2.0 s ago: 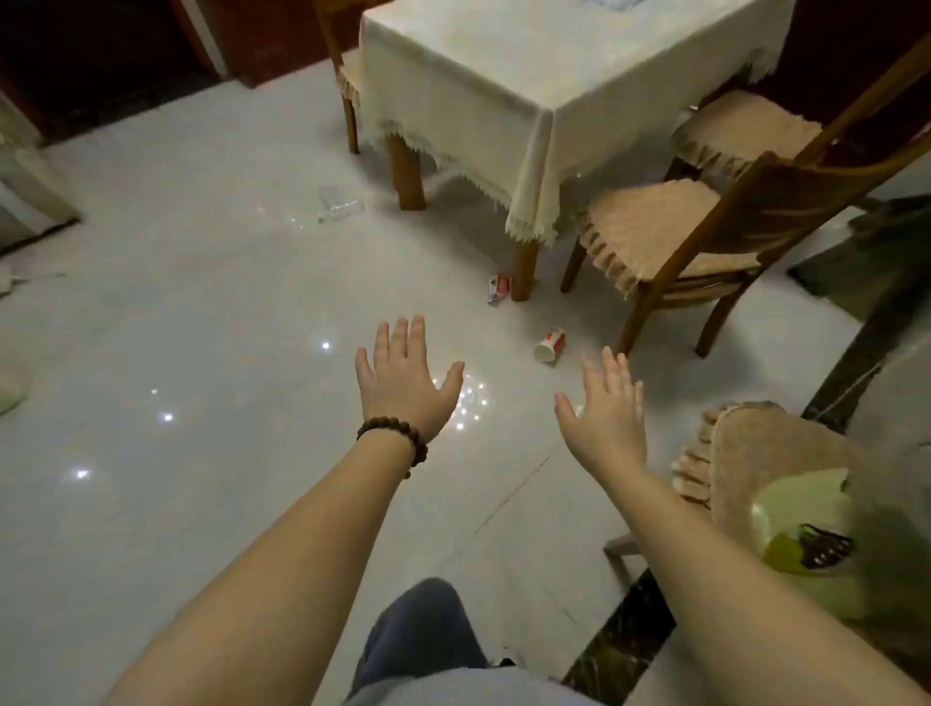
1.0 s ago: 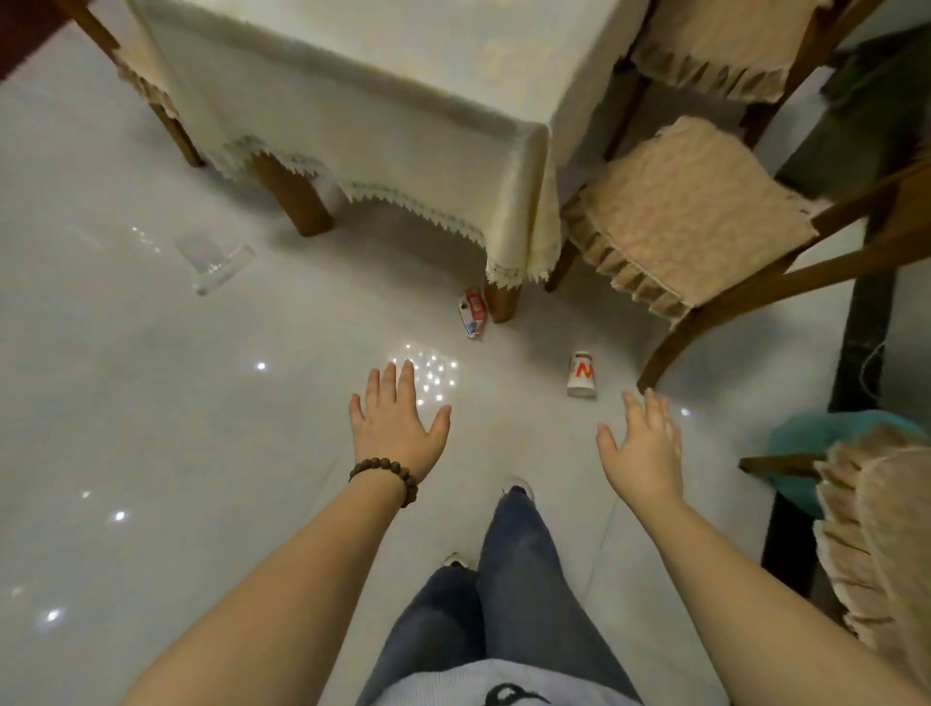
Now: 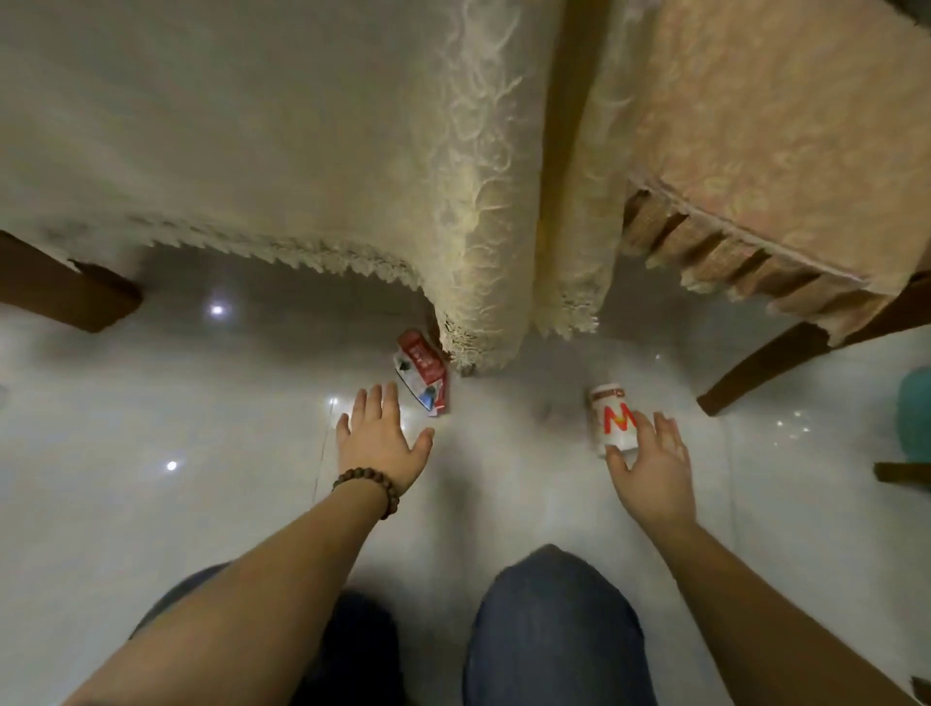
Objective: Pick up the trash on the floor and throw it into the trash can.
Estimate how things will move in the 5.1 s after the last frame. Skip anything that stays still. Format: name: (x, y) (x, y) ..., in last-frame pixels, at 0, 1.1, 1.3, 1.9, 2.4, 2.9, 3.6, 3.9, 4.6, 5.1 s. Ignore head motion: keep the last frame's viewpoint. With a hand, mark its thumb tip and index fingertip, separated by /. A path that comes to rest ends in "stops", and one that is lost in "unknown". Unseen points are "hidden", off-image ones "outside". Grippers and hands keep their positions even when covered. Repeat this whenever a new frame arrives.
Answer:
crushed red and white carton: (422, 371) (448, 415) (436, 422) hidden hidden hidden hidden hidden hidden outside
white and red paper cup: (614, 419) (573, 421) (556, 427) outside hidden hidden hidden hidden outside outside
left hand: (428, 422)/(389, 379) (447, 418)/(438, 411) (435, 432)/(425, 423) unknown
right hand: (608, 446)/(636, 412) (562, 434)/(591, 407) (542, 441)/(575, 403) unknown

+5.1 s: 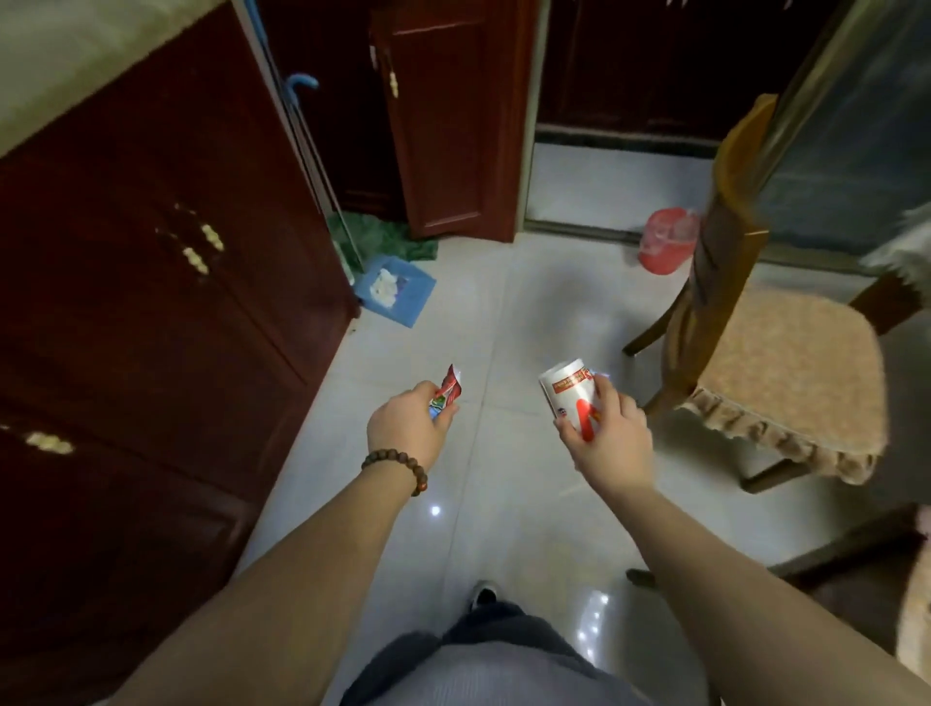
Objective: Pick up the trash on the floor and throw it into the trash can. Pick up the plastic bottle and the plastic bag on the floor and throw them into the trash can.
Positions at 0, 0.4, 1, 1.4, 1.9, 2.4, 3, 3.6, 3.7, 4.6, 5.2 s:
crushed red and white carton: (445, 392) (503, 217) (570, 80) (660, 78) (703, 137) (695, 178) (688, 181) (688, 181) (688, 181) (688, 181) hidden
white and red paper cup: (573, 399) (596, 267) (641, 173) (700, 178) (713, 209) (695, 243) (668, 245) (667, 244) (667, 244) (667, 244) hidden
left hand: (453, 399)/(435, 395) (509, 229)/(495, 230) (571, 96)/(561, 102) (658, 93)/(650, 98) (696, 150)/(693, 150) (679, 204)/(683, 197) (662, 191)/(666, 182) (722, 123)/(731, 116) (735, 109)/(748, 102) (641, 151)/(674, 164) (512, 230)/(542, 254)
right hand: (558, 414)/(598, 377) (580, 247)/(617, 225) (624, 127)/(657, 118) (693, 125)/(724, 126) (715, 155)/(741, 161) (698, 194)/(721, 201) (676, 206)/(700, 216) (734, 135)/(756, 145) (745, 119)/(769, 129) (615, 163)/(612, 181) (455, 228)/(434, 248)

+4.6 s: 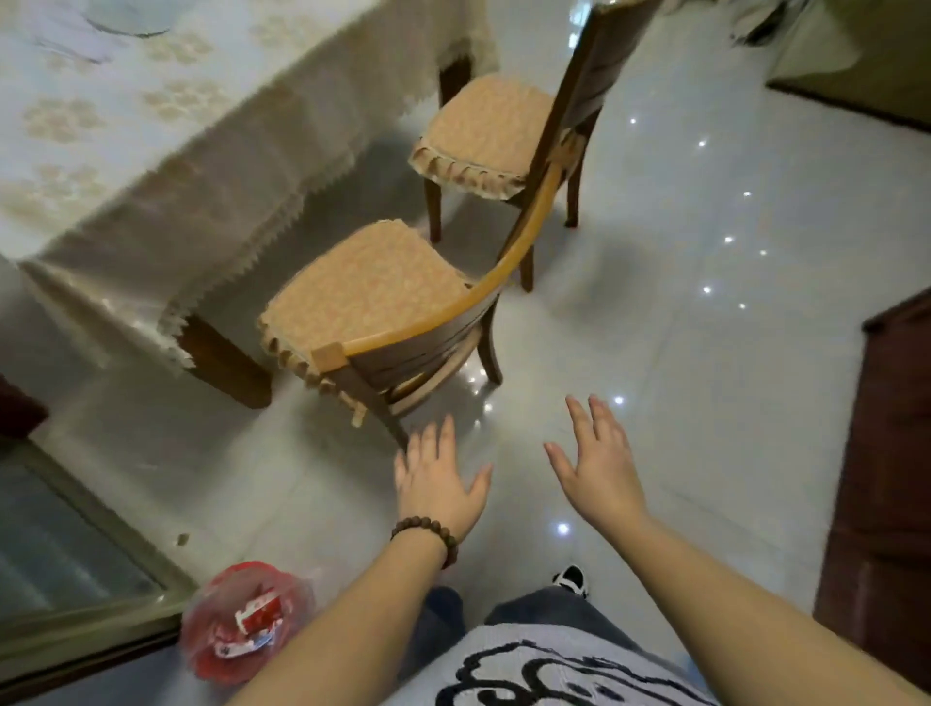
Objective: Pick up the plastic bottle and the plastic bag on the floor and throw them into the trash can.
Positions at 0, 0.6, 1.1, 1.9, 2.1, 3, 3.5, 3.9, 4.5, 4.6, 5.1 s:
clear plastic bag: hidden hidden hidden (538, 152) (538, 152) (538, 152) (538, 152) (538, 152) (546, 156) (549, 154) (558, 122)
left hand: (485, 456)/(446, 409) (761, 335)/(721, 291) (800, 157)/(765, 133) outside outside outside (566, 13)/(559, 31) (548, 94)/(550, 113) (544, 148)/(538, 152) (548, 148)/(543, 154) (559, 123)/(556, 130)
right hand: (549, 436)/(574, 393) (850, 363)/(876, 341) (882, 167)/(899, 156) outside outside outside outside (528, 81)/(515, 86) (523, 127)/(506, 130) (524, 131)/(505, 132) (533, 113)/(517, 117)

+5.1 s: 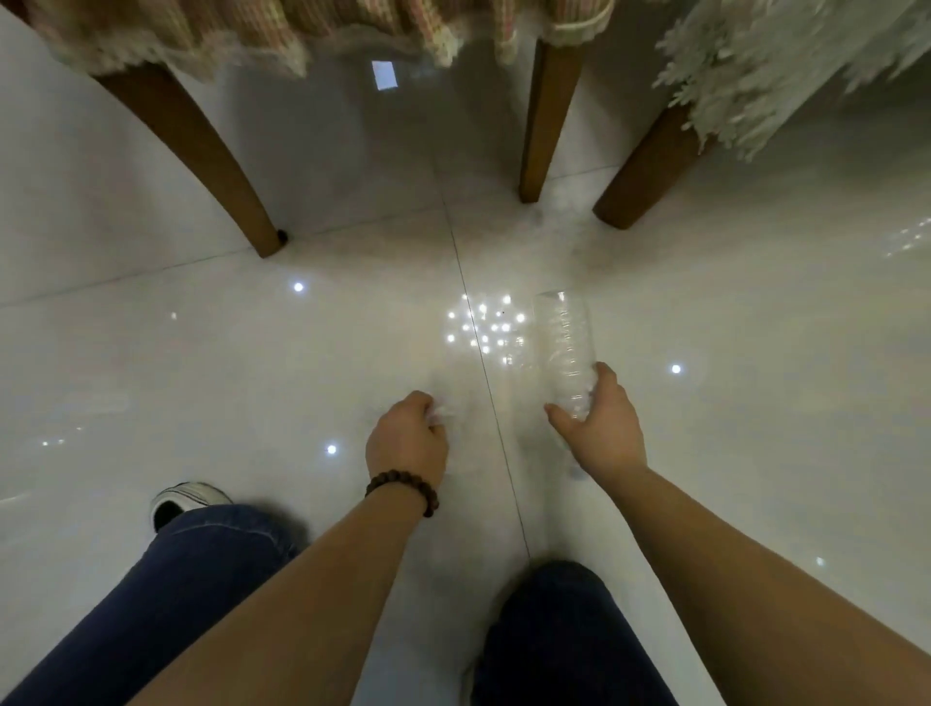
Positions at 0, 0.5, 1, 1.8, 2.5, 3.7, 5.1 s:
clear plastic bottle: (569, 364) (230, 107) hidden hidden hidden outside outside
clear plastic bag: (436, 415) outside hidden hidden hidden outside outside

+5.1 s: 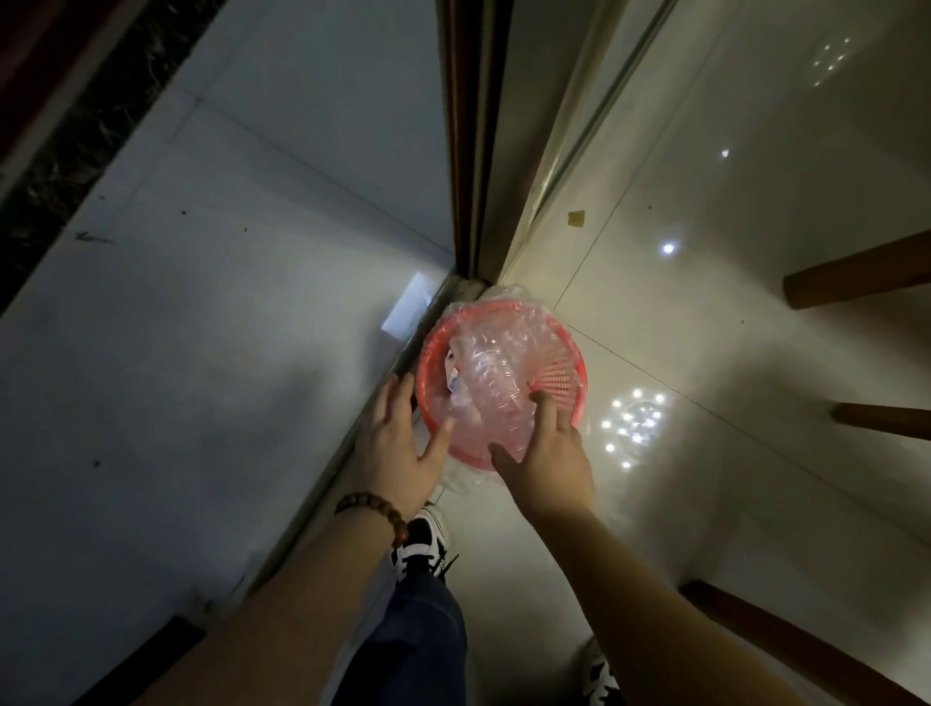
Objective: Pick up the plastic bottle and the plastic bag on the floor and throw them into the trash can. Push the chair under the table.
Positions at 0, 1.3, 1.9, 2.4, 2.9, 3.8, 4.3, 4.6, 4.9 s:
wooden chair with peach cushion: (882, 421) (882, 421) (882, 421) (882, 421) (882, 421) outside outside outside outside
left hand: (451, 415)/(409, 368) (591, 444)/(479, 299) unknown
right hand: (489, 442)/(534, 389) (653, 432)/(718, 354) unknown

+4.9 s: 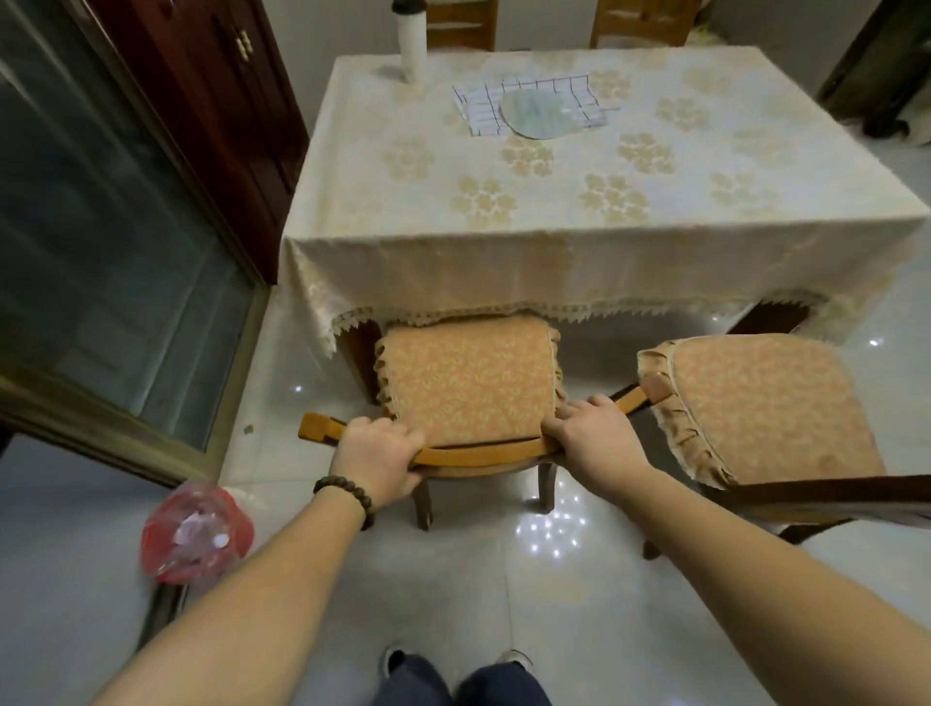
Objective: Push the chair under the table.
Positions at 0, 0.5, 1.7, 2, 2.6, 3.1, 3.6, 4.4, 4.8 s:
wooden chair with peach cushion: (471, 403) (468, 376) (491, 352) (492, 349) (466, 344) (468, 319) stops
left hand: (410, 490)/(404, 455) (408, 333)/(401, 318) (450, 257)/(436, 244) (455, 219)/(409, 188) (424, 208)/(378, 183) (420, 213)/(392, 185) (522, 298)/(506, 261) (896, 696)/(879, 600) outside
right hand: (563, 470)/(562, 456) (502, 338)/(503, 333) (529, 258)/(528, 247) (510, 210)/(523, 195) (479, 209)/(492, 184) (493, 202)/(508, 180) (572, 303)/(595, 289) outside outside

